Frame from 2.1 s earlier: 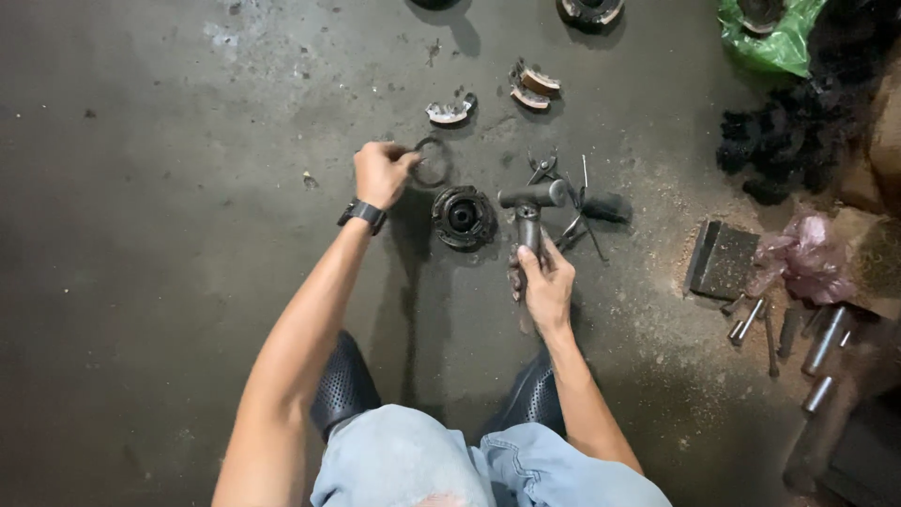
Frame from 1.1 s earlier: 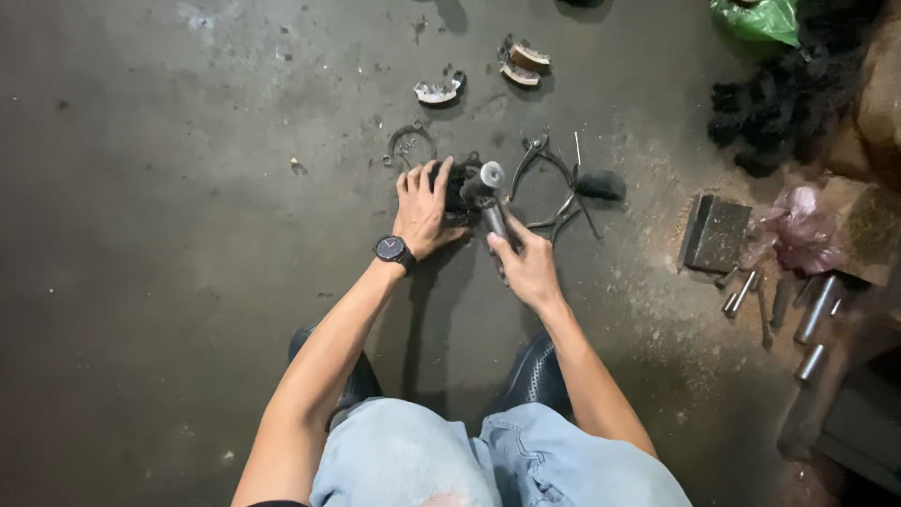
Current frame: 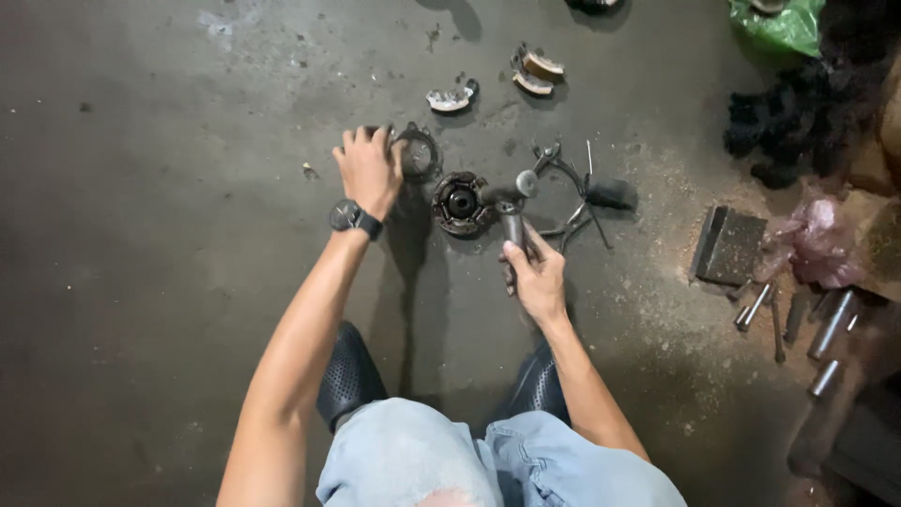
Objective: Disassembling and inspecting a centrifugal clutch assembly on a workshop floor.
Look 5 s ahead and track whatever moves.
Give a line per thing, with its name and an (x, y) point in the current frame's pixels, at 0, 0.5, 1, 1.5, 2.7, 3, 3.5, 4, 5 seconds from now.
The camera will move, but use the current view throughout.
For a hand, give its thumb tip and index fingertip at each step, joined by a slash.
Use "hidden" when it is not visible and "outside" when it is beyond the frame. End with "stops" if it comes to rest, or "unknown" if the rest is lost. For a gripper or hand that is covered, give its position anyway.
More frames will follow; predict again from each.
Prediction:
metal hammer: (512, 223) (493, 221) (506, 216) (508, 216) (496, 228) (503, 226) (492, 228) (498, 234) (486, 229)
round black clutch hub: (462, 204) (464, 203) (478, 206) (487, 209) (457, 210) (461, 209) (463, 221) (465, 228) (461, 209)
left hand: (409, 157)/(392, 137) (480, 237)/(449, 158) (483, 236)/(457, 157) (481, 243)/(471, 167) (469, 245)/(448, 169) (467, 248)/(451, 170) (465, 256)/(453, 177) (446, 258)/(459, 185) (470, 242)/(448, 169)
right hand: (509, 249)/(516, 219) (494, 242)/(502, 212) (502, 240)/(512, 212) (511, 244)/(521, 216) (492, 250)/(498, 222) (493, 251)/(499, 226) (494, 247)/(502, 218) (498, 257)/(504, 229) (489, 249)/(497, 220)

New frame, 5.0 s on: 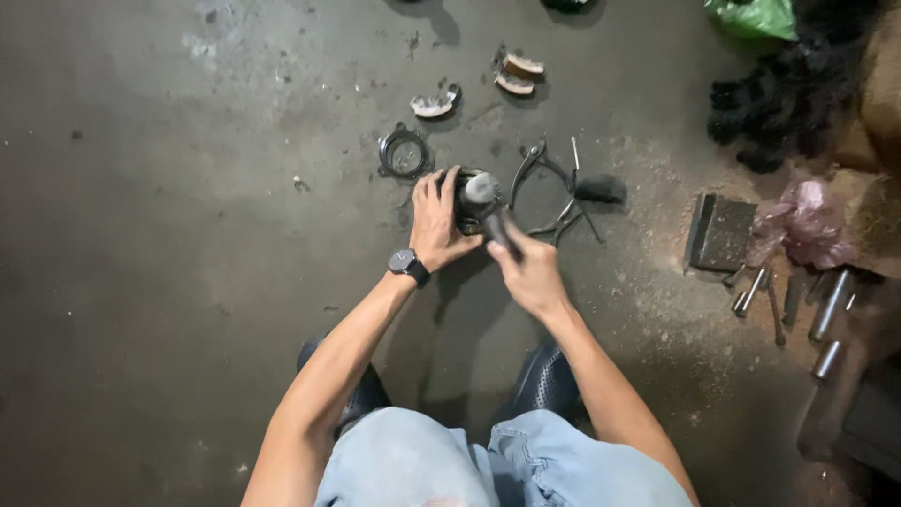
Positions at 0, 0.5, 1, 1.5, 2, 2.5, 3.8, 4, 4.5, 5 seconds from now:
metal hammer: (493, 223) (498, 223) (644, 151) (655, 164) stops
round black clutch hub: (467, 204) (474, 210) (489, 207) (496, 209) (493, 205) (491, 202) (483, 213) (482, 213) (491, 217) (488, 220)
dark curved clutch shoe: hidden hidden hidden hidden hidden hidden hidden hidden (510, 206) (520, 190)
left hand: (478, 237)/(453, 166) (478, 243)/(467, 164) (460, 218)/(439, 168) (467, 206)/(453, 187) (467, 210)/(451, 198) (467, 210)/(457, 199) (444, 256)/(450, 232) (452, 252)/(466, 230) (470, 233)/(463, 202) (477, 208)/(475, 195)
right hand: (497, 242)/(504, 213) (499, 248)/(505, 218) (627, 172)/(649, 148) (509, 218)/(515, 220) (499, 221)/(504, 220) (503, 226)/(507, 225) (504, 215)/(501, 185) (493, 232)/(468, 202) (502, 226)/(491, 199) (513, 192)/(513, 182)

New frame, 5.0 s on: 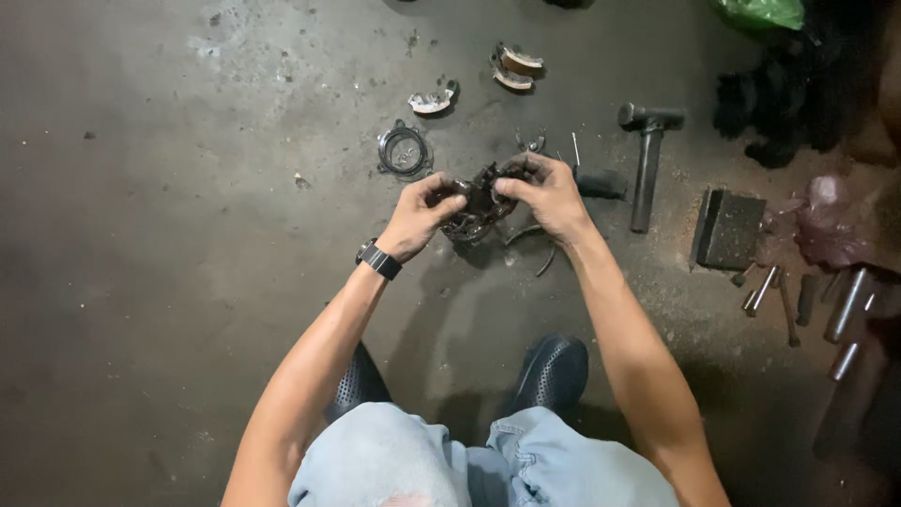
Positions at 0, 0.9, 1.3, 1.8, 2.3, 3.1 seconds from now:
round black clutch hub: (473, 215) (458, 204) stops
dark curved clutch shoe: (455, 207) (408, 188) (405, 183) (279, 246) (274, 256) (451, 223)
dark curved clutch shoe: (501, 184) (455, 130) stops
small dark coil spring: hidden (372, 364) (372, 364) (372, 364) (534, 304) (761, 221)
left hand: (465, 204)/(464, 190) (401, 191)/(402, 179) (405, 194)/(404, 179) (300, 260)/(298, 245) (287, 262)/(277, 250) (456, 234)/(456, 212)
right hand: (498, 186)/(499, 176) (488, 165)/(495, 146) (459, 284)/(455, 270) (413, 330)/(405, 317) (393, 313)/(391, 300) (614, 196)/(629, 188)

